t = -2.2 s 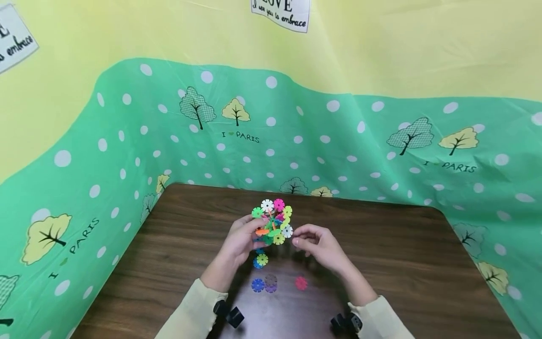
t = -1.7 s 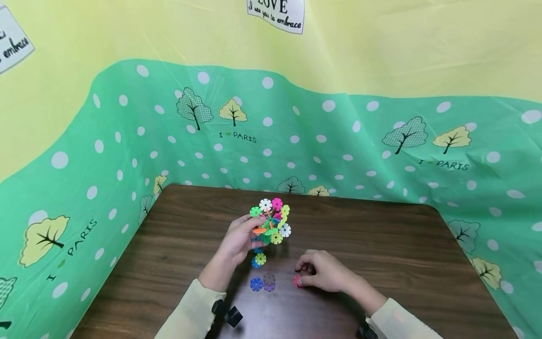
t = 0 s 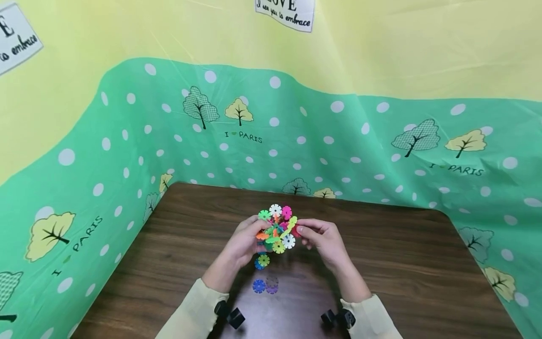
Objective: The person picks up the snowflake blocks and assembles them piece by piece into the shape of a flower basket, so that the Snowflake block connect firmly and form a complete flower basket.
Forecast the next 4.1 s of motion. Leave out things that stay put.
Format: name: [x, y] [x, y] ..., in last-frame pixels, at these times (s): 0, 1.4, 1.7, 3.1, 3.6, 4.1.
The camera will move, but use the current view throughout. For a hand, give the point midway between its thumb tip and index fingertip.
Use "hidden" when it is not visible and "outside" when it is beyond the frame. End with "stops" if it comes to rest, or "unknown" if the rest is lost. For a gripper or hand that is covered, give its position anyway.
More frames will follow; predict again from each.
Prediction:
multicolored snowflake block basket: [278, 229] [278, 229] [279, 225] [268, 216] stops
red snowflake block: [297, 231] [293, 237] [290, 238] [282, 229] [281, 231] [284, 233]
left hand: [283, 223] [278, 218] [280, 217] [275, 215] [275, 215] [278, 219]

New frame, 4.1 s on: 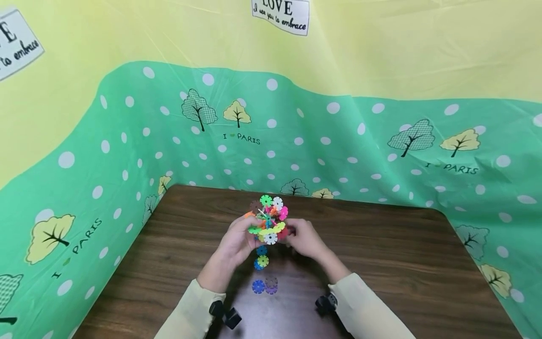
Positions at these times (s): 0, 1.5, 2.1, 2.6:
multicolored snowflake block basket: [268, 219] [274, 227] [273, 234] [276, 227]
red snowflake block: [283, 234] [289, 240] [287, 249] [287, 244]
left hand: [276, 219] [286, 222] [288, 229] [279, 219]
right hand: [294, 236] [306, 228] [305, 234] [307, 230]

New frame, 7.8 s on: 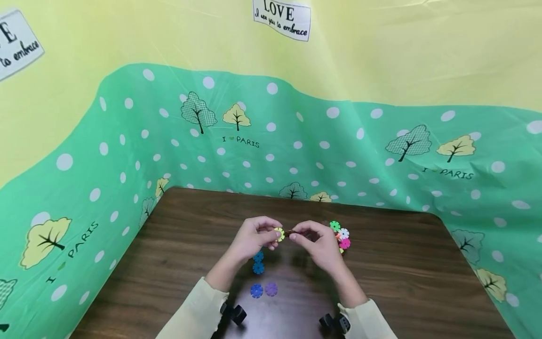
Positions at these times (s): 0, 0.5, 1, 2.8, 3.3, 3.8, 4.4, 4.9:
purple snowflake block: [271, 289] [271, 289] [271, 289] [270, 297] [274, 296] [283, 262] [296, 233] [297, 233]
right hand: [305, 235] [306, 237] [303, 240] [289, 292] [288, 297] [296, 265] [313, 236] [313, 234]

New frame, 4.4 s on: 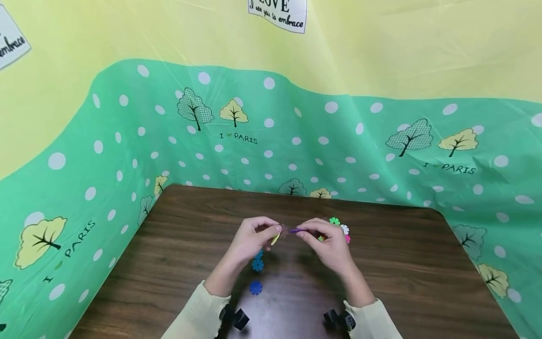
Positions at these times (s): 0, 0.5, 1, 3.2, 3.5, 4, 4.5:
purple snowflake block: [295, 231] [295, 230] [292, 235] [282, 235] [282, 230] [282, 226] [284, 230]
dark blue snowflake block: [257, 287] [257, 287] [257, 287] hidden [291, 228] stops

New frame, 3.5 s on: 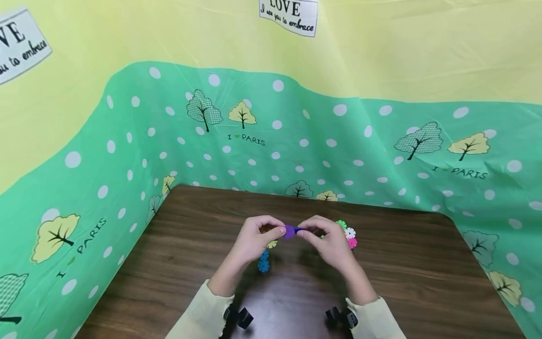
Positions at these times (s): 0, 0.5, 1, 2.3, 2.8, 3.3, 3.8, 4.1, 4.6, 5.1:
purple snowflake block: [289, 232] [289, 228] [291, 232] [280, 224] [279, 223] [282, 220] [283, 221] [282, 221] [286, 226] [285, 225]
dark blue snowflake block: [298, 230] [300, 227] [300, 230] [288, 224] [288, 223] [292, 222] stops
light blue snowflake block: [264, 255] [264, 255] [264, 255] hidden [280, 232] [307, 220] [305, 223] stops
left hand: [298, 230] [299, 229] [301, 232] [290, 224] [290, 222] [290, 220] [293, 221] [293, 222] stops

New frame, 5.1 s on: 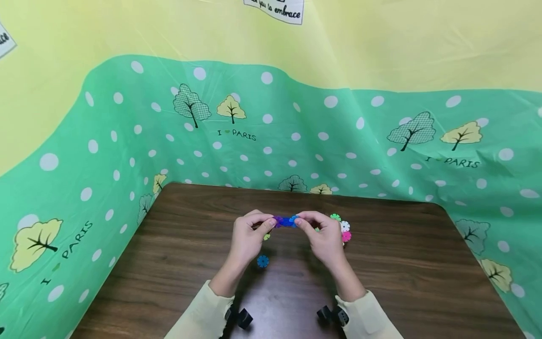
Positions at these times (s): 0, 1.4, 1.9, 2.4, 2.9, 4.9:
yellow snowflake block: [267, 236] [263, 231] [262, 235] [269, 241] [261, 246] [248, 246]
purple snowflake block: [278, 221] [272, 214] [271, 214] [266, 219] [268, 224] hidden
dark blue snowflake block: [286, 222] [282, 213] [279, 210] [271, 210] [273, 217] [265, 228]
light blue snowflake block: [293, 221] [293, 211] [287, 207] [276, 203] [282, 214] [269, 221]
light blue snowflake block: [263, 261] [263, 261] [262, 264] [279, 240] [299, 214] [276, 222]
left hand: [289, 221] [281, 213] [280, 209] [279, 212] [282, 218] [280, 221]
right hand: [309, 220] [287, 239] [276, 268] [285, 246] [314, 217] unknown

